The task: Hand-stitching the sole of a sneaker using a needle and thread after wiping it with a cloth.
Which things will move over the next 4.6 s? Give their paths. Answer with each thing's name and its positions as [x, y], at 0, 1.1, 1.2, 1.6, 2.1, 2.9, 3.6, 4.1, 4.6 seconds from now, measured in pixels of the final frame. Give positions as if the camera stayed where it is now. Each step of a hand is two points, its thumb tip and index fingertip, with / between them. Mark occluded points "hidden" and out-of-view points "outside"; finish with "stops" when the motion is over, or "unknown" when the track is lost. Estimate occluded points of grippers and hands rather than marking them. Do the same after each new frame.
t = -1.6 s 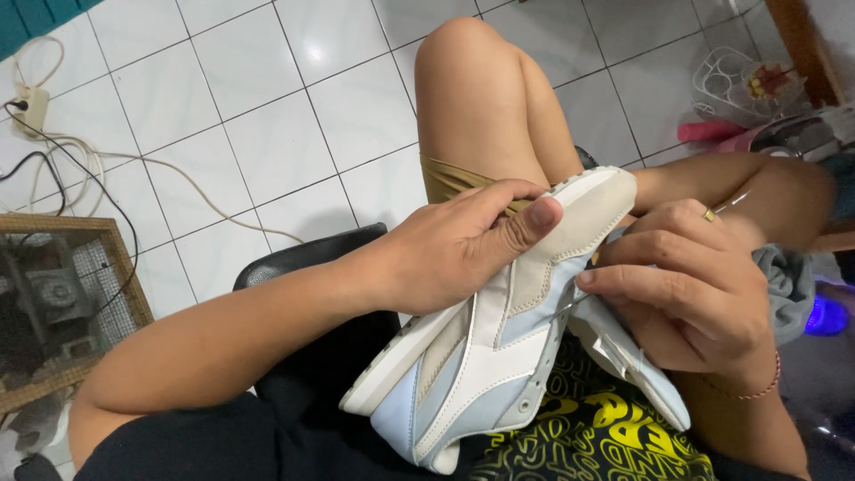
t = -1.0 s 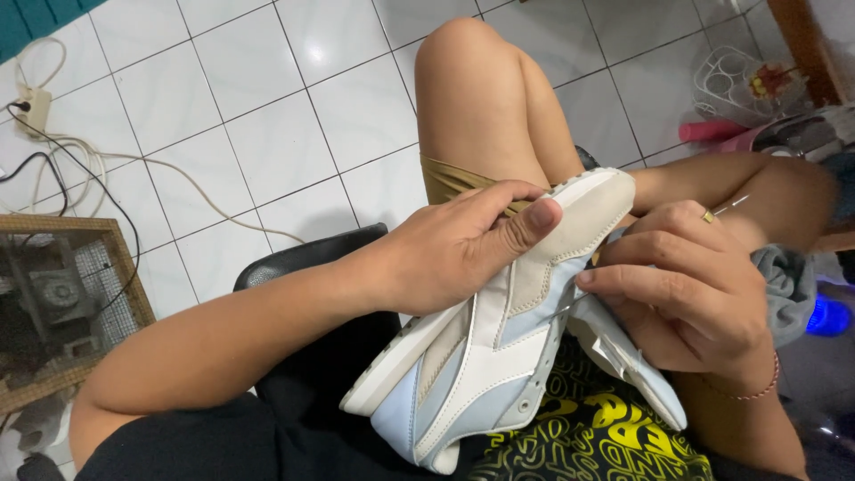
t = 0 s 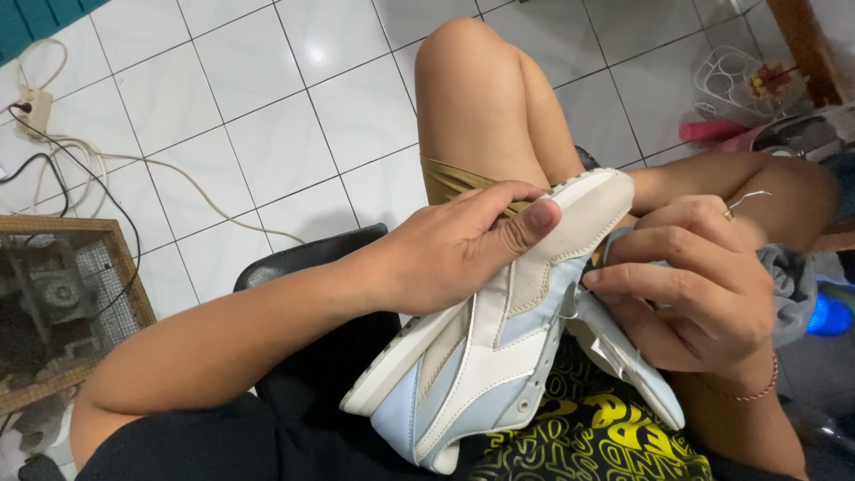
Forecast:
right hand: [608, 279]/[598, 277] [595, 280]/[595, 274] [600, 279]/[597, 272] [617, 281]/[606, 279] [609, 298]/[596, 284] [602, 292]/[598, 281] stops

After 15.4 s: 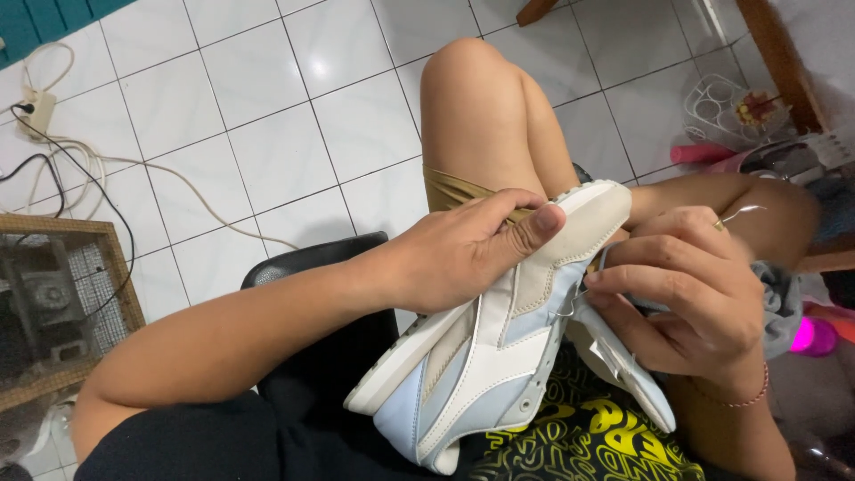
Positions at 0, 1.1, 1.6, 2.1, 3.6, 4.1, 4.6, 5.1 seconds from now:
thin metal needle tool with hooked ends: [659, 259] [660, 259] [659, 259] [660, 260] [659, 263] [660, 262] [660, 262] [695, 242]
right hand: [590, 283]/[599, 279] [592, 285]/[600, 280] [590, 285]/[599, 277] [591, 283]/[597, 278] [593, 290]/[596, 284] [595, 290]/[596, 284] [595, 292]/[598, 286] [647, 237]/[641, 243]

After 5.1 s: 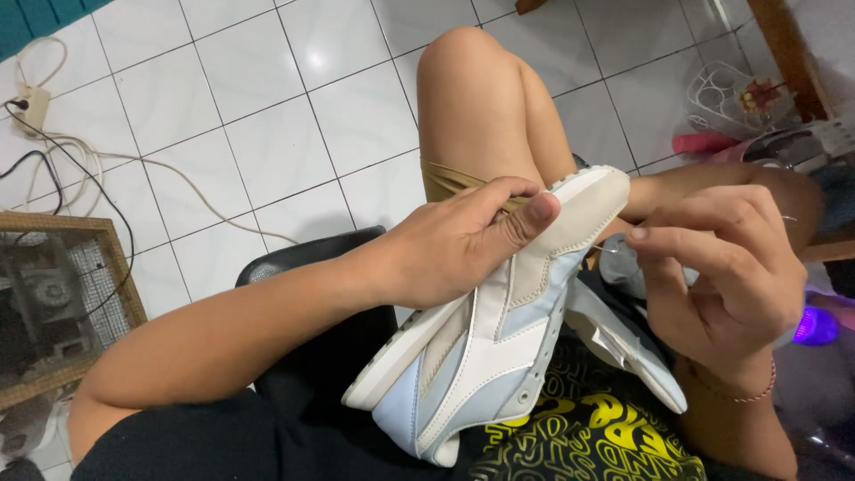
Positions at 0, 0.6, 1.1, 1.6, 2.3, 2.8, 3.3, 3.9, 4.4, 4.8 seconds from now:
white, beige and light blue sneaker: [493, 321] [494, 323] [496, 324] [495, 326] [519, 172] [509, 147] [520, 132] [440, 248] [460, 272] [468, 276]
thin metal needle tool with hooked ends: [695, 234] [689, 240] [700, 237] [741, 250] [720, 300] [614, 259] [633, 244] [563, 291] [555, 312] [561, 312]
left hand: [548, 200]/[542, 196] [552, 204]/[543, 196] [554, 209]/[545, 201] [553, 207]/[547, 205] [464, 89]/[452, 49] [437, 71]/[424, 62] [458, 83]/[420, 57] [275, 30]/[439, 27] [401, 24]/[449, 86] [437, 57]/[449, 115]
right hand: [646, 230]/[640, 235] [614, 260]/[598, 218] [597, 266]/[598, 219] [640, 244]/[674, 258] [580, 340]/[665, 226] [514, 285]/[632, 175] [540, 282]/[662, 146] [558, 369]/[521, 219] [549, 403]/[509, 240] [556, 405]/[508, 244]

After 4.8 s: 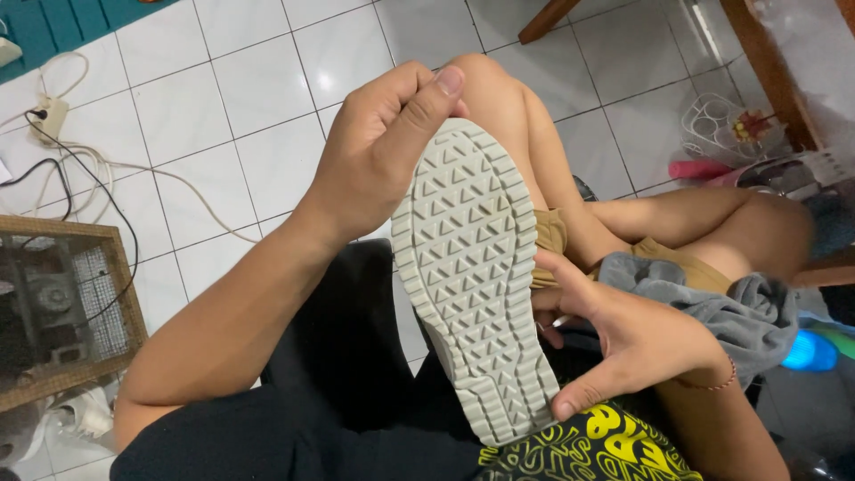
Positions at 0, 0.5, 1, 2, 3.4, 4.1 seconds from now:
white, beige and light blue sneaker: [473, 281] [479, 283] [488, 278] [496, 268] stops
thin metal needle tool with hooked ends: [561, 319] [569, 323] [616, 292] [666, 225] [687, 251] [689, 238]
left hand: [451, 77]/[459, 130] [438, 67]/[455, 127] [464, 86]/[473, 128] [473, 99]/[476, 124] stops
right hand: [556, 409]/[511, 255] [581, 417]/[511, 250] [602, 371]/[562, 249] [592, 233]/[580, 236] [600, 254]/[567, 246] [630, 230]/[579, 228]

